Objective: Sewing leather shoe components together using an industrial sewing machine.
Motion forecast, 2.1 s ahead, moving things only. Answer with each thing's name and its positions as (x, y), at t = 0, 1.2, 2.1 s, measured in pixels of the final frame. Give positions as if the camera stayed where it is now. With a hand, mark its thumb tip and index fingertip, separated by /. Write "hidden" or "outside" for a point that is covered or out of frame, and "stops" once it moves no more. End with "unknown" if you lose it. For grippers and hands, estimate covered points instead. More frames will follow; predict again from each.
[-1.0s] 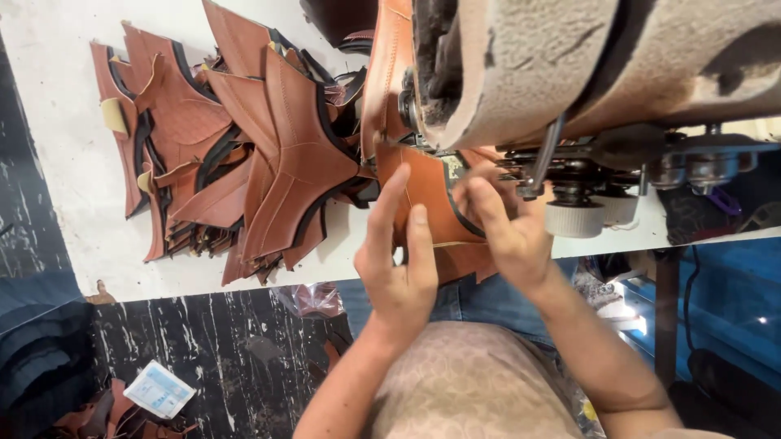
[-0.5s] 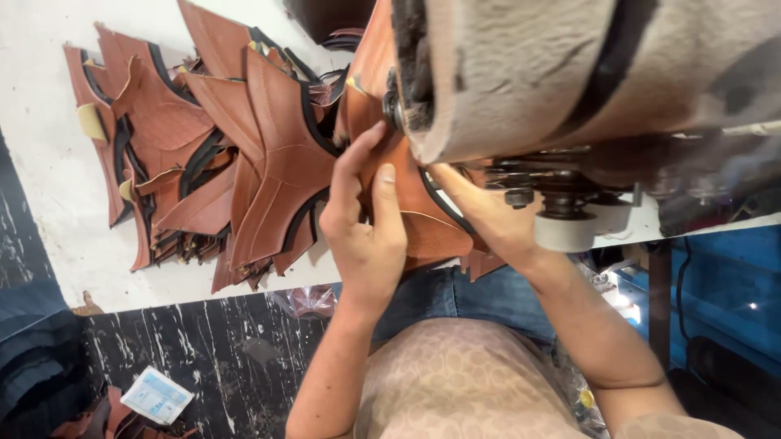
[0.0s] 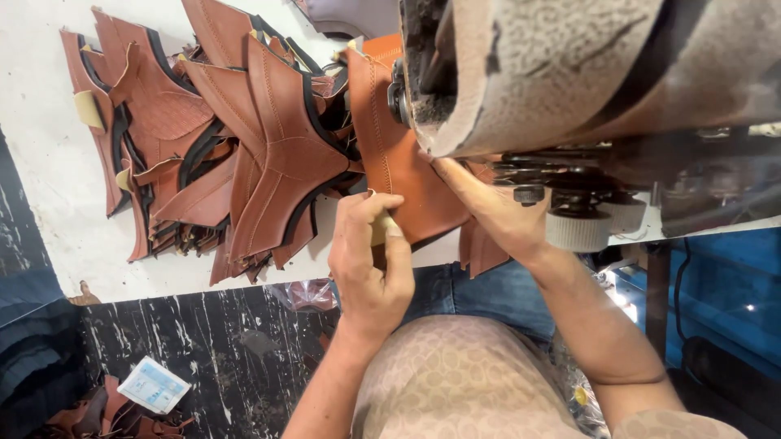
brown leather shoe piece with black trim: (403, 159) hidden (384, 168)
pale yellow lump: (379, 238) (310, 74) (364, 202)
left hand: (395, 224)/(390, 208) (344, 76)/(352, 43) (388, 179)/(375, 168)
right hand: (445, 168)/(440, 148) (438, 205)/(429, 188) (455, 192)/(432, 163)

